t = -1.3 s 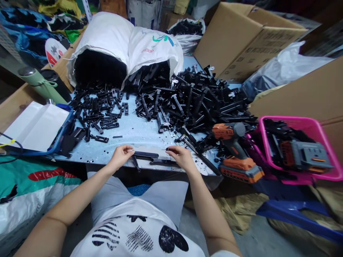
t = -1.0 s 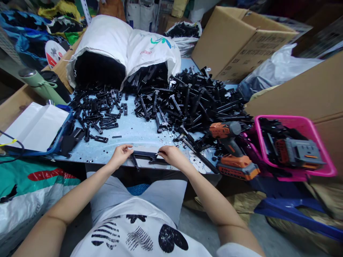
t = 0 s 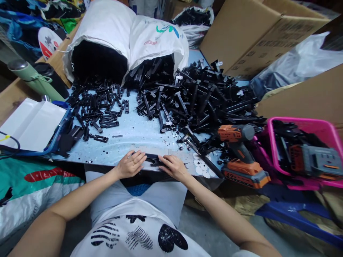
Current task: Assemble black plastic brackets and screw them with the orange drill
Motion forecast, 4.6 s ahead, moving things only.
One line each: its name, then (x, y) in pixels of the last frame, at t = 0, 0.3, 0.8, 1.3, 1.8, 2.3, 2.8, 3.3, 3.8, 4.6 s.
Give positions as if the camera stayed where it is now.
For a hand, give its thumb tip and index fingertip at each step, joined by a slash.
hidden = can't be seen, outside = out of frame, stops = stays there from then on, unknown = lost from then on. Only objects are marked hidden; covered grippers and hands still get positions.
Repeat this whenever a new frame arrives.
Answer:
black plastic channel bracket: (147, 157) (148, 156) (149, 197) (142, 158) (139, 149) (138, 147) (138, 147) (140, 167) (153, 183) (139, 127)
long black plastic arm: (162, 164) (166, 163) (169, 206) (163, 159) (158, 149) (158, 149) (158, 149) (159, 172) (160, 189) hidden
metal hand tool with black handle: (204, 157) (204, 157) (204, 157) (204, 157) (198, 149) (192, 147) (183, 145) (192, 140) stops
left hand: (140, 166)/(146, 159) (154, 160)/(148, 156) (145, 182)/(144, 191) (144, 150)/(137, 155) (142, 146)/(138, 146) (134, 149)/(141, 146) (137, 150)/(140, 145) (139, 165)/(135, 162) (148, 193)/(157, 168) (124, 103)/(123, 103)
right hand: (161, 166)/(157, 157) (165, 165)/(173, 163) (171, 192)/(169, 190) (148, 165)/(147, 151) (194, 149)/(196, 150) (190, 150)/(191, 149) (176, 147)/(178, 150) (160, 176)/(163, 168) (150, 159)/(144, 149) (126, 89)/(129, 91)

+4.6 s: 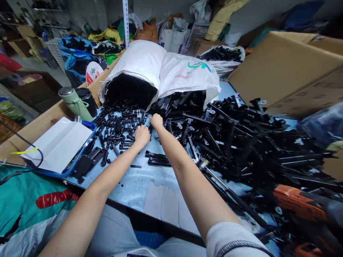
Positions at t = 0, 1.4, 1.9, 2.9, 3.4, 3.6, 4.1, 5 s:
black plastic channel bracket: hidden (175, 197) (162, 192) (156, 196) (154, 201) (154, 200) (160, 200) (164, 199)
short black plastic link: hidden (166, 203) (155, 197) hidden hidden hidden hidden (156, 213)
left hand: (148, 131)/(146, 130) (163, 202)/(167, 189) (156, 197)/(155, 182) (167, 205)/(172, 199) (170, 218)/(173, 206) (173, 222)/(172, 206) (179, 208)/(178, 192) (151, 172)/(153, 170)
right hand: (151, 117)/(154, 118) (174, 208)/(170, 185) (163, 197)/(161, 179) (190, 223)/(188, 215) (185, 225)/(185, 215) (187, 226)/(188, 216) (190, 224)/(190, 214) (183, 151)/(179, 148)

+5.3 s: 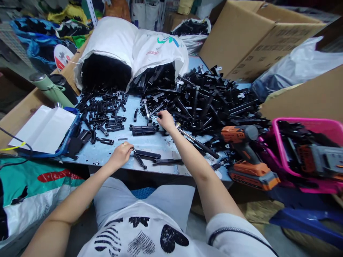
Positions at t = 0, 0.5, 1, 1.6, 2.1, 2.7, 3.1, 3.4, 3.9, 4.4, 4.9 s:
black plastic channel bracket: (147, 154) (148, 154) (147, 154) (159, 181) (154, 154) (144, 125) stops
long black plastic arm: (168, 162) (168, 162) (169, 162) (173, 186) (157, 157) hidden hidden hidden hidden hidden hidden
black plastic channel bracket: hidden hidden hidden hidden hidden hidden (154, 86) (156, 107) (158, 141) (157, 143) (149, 155)
short black plastic link: hidden hidden hidden hidden hidden hidden hidden (122, 109) (148, 143) (150, 146) (137, 157)
left hand: (131, 149)/(135, 148) (131, 151)/(138, 150) (129, 153)/(131, 145) (155, 177)/(149, 174) (157, 164)/(156, 147) (134, 117)/(131, 112) (126, 106)/(124, 107) (126, 107)/(122, 107) (150, 147)/(154, 139) (149, 147)/(152, 136) (141, 156)/(137, 144)
right hand: (159, 119)/(157, 116) (162, 152)/(163, 150) (161, 163)/(158, 155) (177, 187)/(179, 180) (156, 130)/(154, 126) (152, 87)/(151, 89) (152, 89)/(154, 83) (155, 102)/(154, 97) (154, 146)/(151, 134) (157, 147)/(156, 132) (155, 128)/(153, 125)

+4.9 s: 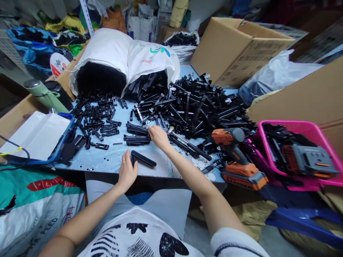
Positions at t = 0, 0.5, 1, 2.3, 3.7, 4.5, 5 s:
black plastic channel bracket: (144, 158) (142, 161) (143, 163) (138, 160) (145, 161) (143, 161) (148, 166)
short black plastic link: (132, 161) hidden hidden hidden (137, 169) (135, 170) hidden
long black plastic arm: hidden (160, 125) (161, 173) (166, 166) (163, 170) stops
left hand: (136, 159)/(132, 148) (145, 154)/(144, 145) (150, 157)/(148, 146) (153, 171)/(151, 157) (132, 154)/(130, 156) (136, 161)/(135, 155) (153, 171)/(145, 167)
right hand: (149, 131)/(148, 129) (156, 127)/(157, 122) (160, 175)/(159, 171) (161, 168)/(163, 164) (182, 153)/(182, 150) (160, 163)/(156, 165) (163, 174)/(172, 172)

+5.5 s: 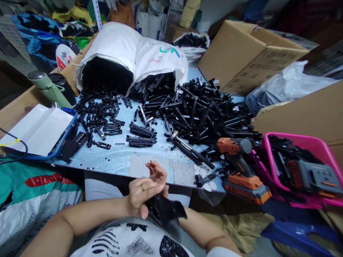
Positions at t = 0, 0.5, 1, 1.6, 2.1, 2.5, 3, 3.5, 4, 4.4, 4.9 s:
black plastic channel bracket: (160, 207) (142, 143) stops
black plastic channel bracket: hidden hidden hidden (153, 163) (156, 160) (152, 156) (147, 162) (147, 161) (141, 161) stops
short black plastic link: hidden hidden hidden (114, 118) (143, 155) (146, 156) (134, 162) hidden hidden hidden hidden
long black plastic arm: hidden hidden hidden hidden hidden hidden hidden hidden (170, 176) (172, 176) (174, 170)
right hand: (165, 182)/(151, 167) (151, 94)/(152, 94) (150, 87)/(158, 86) (160, 170)/(157, 159) (154, 154)/(150, 143) (151, 159)/(151, 146) (156, 120)/(154, 120) unknown

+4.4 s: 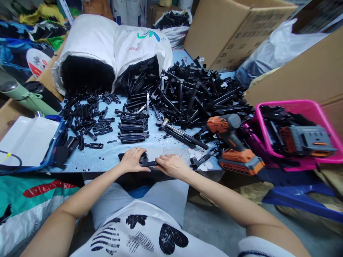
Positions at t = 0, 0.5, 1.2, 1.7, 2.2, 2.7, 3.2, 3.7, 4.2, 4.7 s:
black plastic channel bracket: (132, 156) (131, 156) (140, 157) (139, 157) (139, 158) (138, 159) (139, 159) (139, 159) (137, 156) (138, 156)
left hand: (150, 170)/(145, 153) (148, 164)/(144, 154) (144, 140)/(146, 139) (124, 156)/(126, 158) (126, 156)/(129, 154) (131, 167)/(127, 168) (134, 165)/(130, 169) (129, 167)/(125, 169) (148, 163)/(147, 153) (145, 165)/(144, 152)
right hand: (154, 166)/(158, 163) (154, 161)/(157, 158) (169, 137)/(167, 136) (155, 149)/(153, 147) (153, 157)/(148, 156) (127, 164)/(121, 157) (135, 160)/(123, 154) (134, 161)/(124, 155) (153, 163)/(150, 153) (156, 160)/(157, 152)

